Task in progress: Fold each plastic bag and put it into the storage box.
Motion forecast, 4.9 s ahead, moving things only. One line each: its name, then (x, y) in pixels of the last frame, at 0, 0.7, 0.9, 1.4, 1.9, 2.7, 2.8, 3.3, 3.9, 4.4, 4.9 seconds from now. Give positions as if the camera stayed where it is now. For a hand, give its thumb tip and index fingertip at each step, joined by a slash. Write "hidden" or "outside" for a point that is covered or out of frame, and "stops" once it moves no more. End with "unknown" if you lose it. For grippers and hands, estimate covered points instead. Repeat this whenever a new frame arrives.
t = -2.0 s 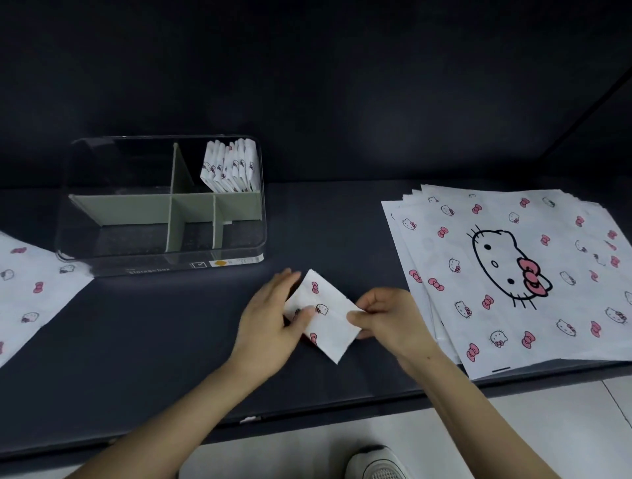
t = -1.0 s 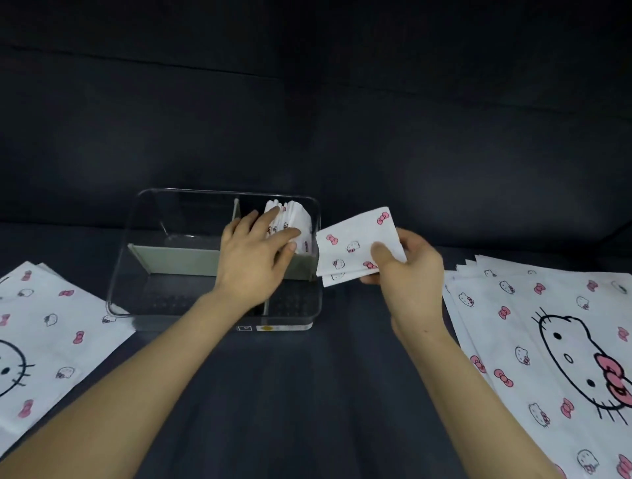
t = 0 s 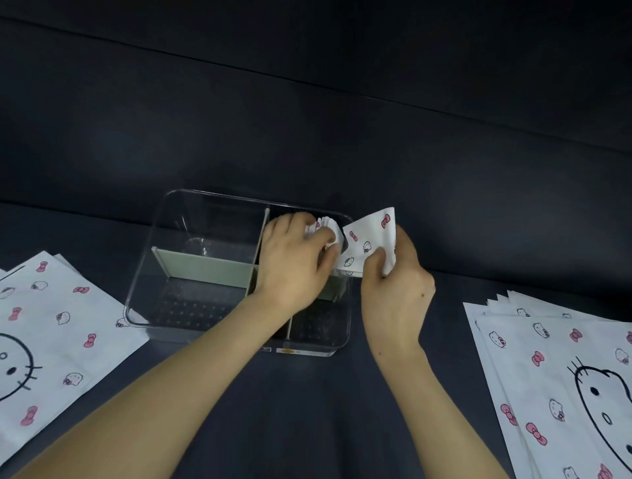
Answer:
white Hello Kitty plastic bag: (367, 244) (349, 236) (341, 237) (348, 240) (348, 240) hidden hidden hidden hidden hidden hidden
white Hello Kitty plastic bag: (44, 348) (44, 348) (44, 348) (44, 348) outside (247, 374) (335, 385) (474, 458) (447, 424) (435, 435) (420, 439)
left hand: (331, 245)/(322, 247) (323, 262)/(325, 230) (327, 263)/(329, 233) (312, 279)/(312, 254) (80, 381)/(57, 354) (249, 452)/(273, 398) (343, 476)/(364, 427) outside/(445, 456) (384, 438)/(398, 422) (375, 464)/(396, 442) (357, 462)/(349, 400)
right hand: (382, 248)/(388, 226) (349, 238)/(347, 248) (344, 252)/(346, 274) (347, 249)/(345, 253) (334, 406)/(344, 375) (439, 408)/(423, 364) (550, 429)/(494, 364) outside (525, 415)/(547, 380) (497, 446)/(506, 456) (483, 443)/outside

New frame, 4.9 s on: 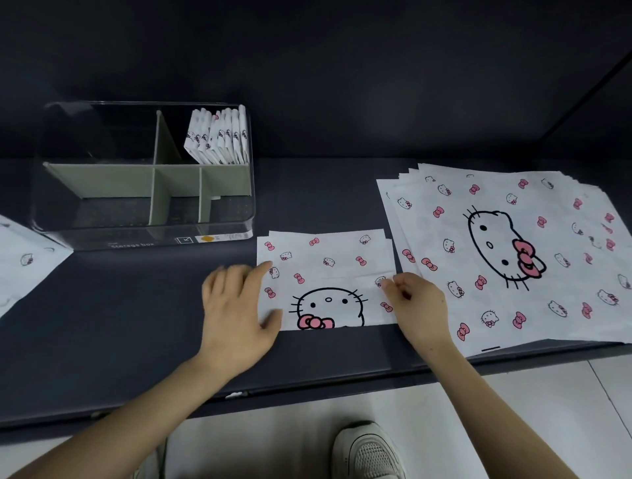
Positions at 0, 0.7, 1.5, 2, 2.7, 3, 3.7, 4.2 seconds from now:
left hand: (274, 306)/(266, 265) (306, 309)/(310, 276) (311, 311)/(316, 273) (310, 312)/(317, 272) (281, 280)/(272, 292) (279, 265)/(272, 249) (285, 275)/(286, 261) (302, 292)/(293, 256)
right hand: (384, 278)/(399, 301) (385, 279)/(405, 298) (333, 306)/(346, 275) (387, 324)/(385, 316) (380, 294)/(385, 293) (385, 272)/(400, 293) (384, 265)/(388, 280) (314, 283)/(315, 265)

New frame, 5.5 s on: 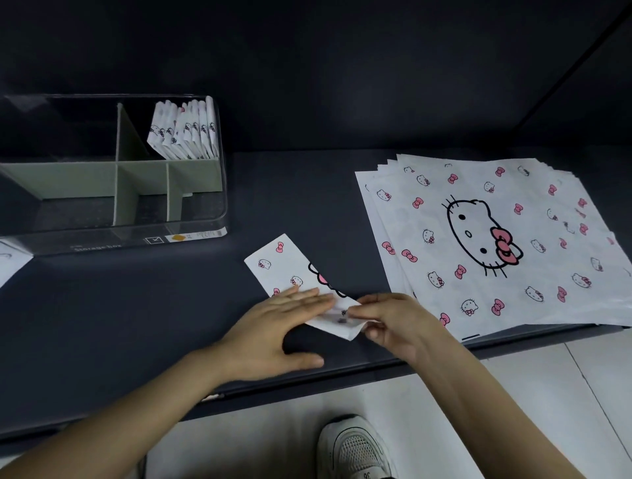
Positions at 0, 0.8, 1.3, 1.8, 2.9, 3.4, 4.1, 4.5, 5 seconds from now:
white Hello Kitty plastic bag: (306, 284) (305, 271) (291, 279) (290, 280) (303, 282) (312, 241) (227, 116) (202, 108) (197, 105)
left hand: (328, 347)/(334, 291) (299, 281)/(304, 291) (277, 305)/(273, 267) (279, 308)/(289, 273) (291, 282)/(287, 263) (224, 220)/(233, 213) (175, 150)/(185, 141) (176, 154)/(187, 139) (176, 156)/(187, 138)
right hand: (342, 315)/(352, 306) (324, 278)/(320, 287) (310, 274)/(316, 287) (306, 268)/(316, 284) (322, 281)/(318, 287) (322, 240)/(321, 238) (235, 102)/(224, 82) (199, 98)/(204, 94) (190, 101)/(194, 116)

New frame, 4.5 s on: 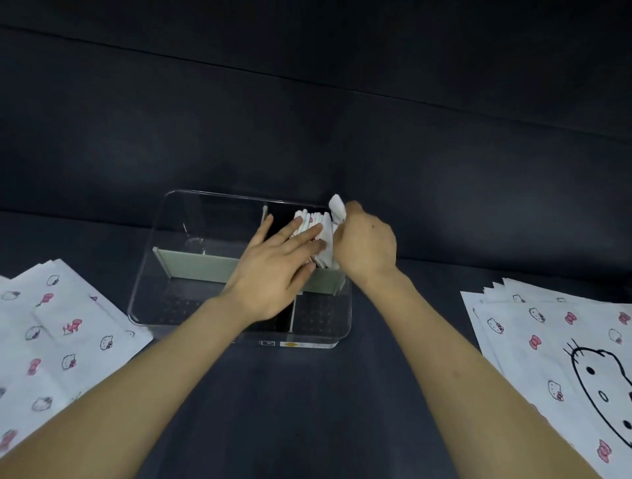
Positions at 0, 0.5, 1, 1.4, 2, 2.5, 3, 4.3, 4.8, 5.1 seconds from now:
white Hello Kitty plastic bag: (337, 219) (343, 223) (354, 239) (356, 239) (340, 232) (343, 234) (347, 237) hidden hidden hidden
white Hello Kitty plastic bag: (49, 346) (49, 346) (49, 346) (49, 346) (49, 346) (49, 346) outside (435, 419) (436, 423) (421, 388)
left hand: (312, 263)/(317, 245) (311, 264)/(318, 245) (321, 239)/(332, 222) (320, 245)/(329, 243) (323, 240)/(325, 218) (315, 249)/(318, 227) (87, 364)/(43, 342) outside/(485, 470) (448, 472)/(450, 464) (379, 407)/(389, 390)
right hand: (345, 216)/(345, 210) (344, 223)/(344, 237) (372, 231)/(367, 244) (375, 231)/(369, 244) (339, 220)/(343, 245) (339, 236)/(343, 249) (355, 394)/(365, 365) (585, 477)/(569, 429) (582, 474)/(574, 461) (523, 413)/(535, 387)

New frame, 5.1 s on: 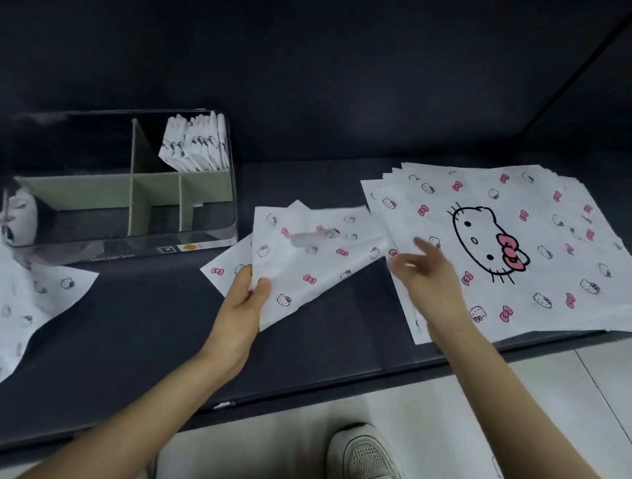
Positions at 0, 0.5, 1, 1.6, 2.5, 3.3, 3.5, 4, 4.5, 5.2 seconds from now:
white Hello Kitty plastic bag: (311, 260) (323, 274) (312, 303) (309, 300) (308, 301) (310, 302) (309, 301) (307, 281) (307, 290) (311, 286)
left hand: (270, 279)/(280, 265) (275, 306)/(290, 268) (260, 327)/(253, 279) (297, 329)/(305, 295) (308, 331)/(300, 286) (308, 331)/(298, 282) (289, 328)/(294, 305) (260, 285)/(266, 294) (257, 302)/(274, 292) (272, 263)/(254, 245)
right hand: (389, 257)/(405, 238) (396, 254)/(395, 262) (376, 293)/(385, 307) (368, 278)/(378, 293) (370, 274)/(375, 276) (365, 335)/(364, 334) (368, 328)/(367, 335) (360, 296)/(361, 281) (358, 342)/(343, 304) (372, 288)/(371, 302)

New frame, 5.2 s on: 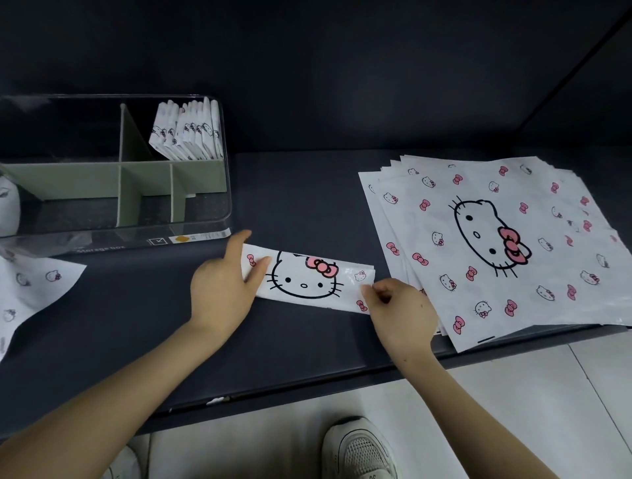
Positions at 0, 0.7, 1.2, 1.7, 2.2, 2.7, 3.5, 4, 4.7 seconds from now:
left hand: (267, 256)/(249, 237) (254, 274)/(272, 259) (296, 288)/(281, 252) (294, 287)/(286, 251) (293, 277)/(306, 247) (335, 350)/(342, 293) (300, 276)/(317, 286) (287, 297)/(278, 269) (288, 305)/(303, 268)
right hand: (369, 282)/(368, 296) (367, 277)/(369, 293) (331, 281)/(331, 250) (357, 282)/(362, 272) (346, 291)/(355, 292) (344, 312)/(349, 308) (326, 279)/(328, 289) (315, 279)/(324, 292) (314, 279)/(329, 296)

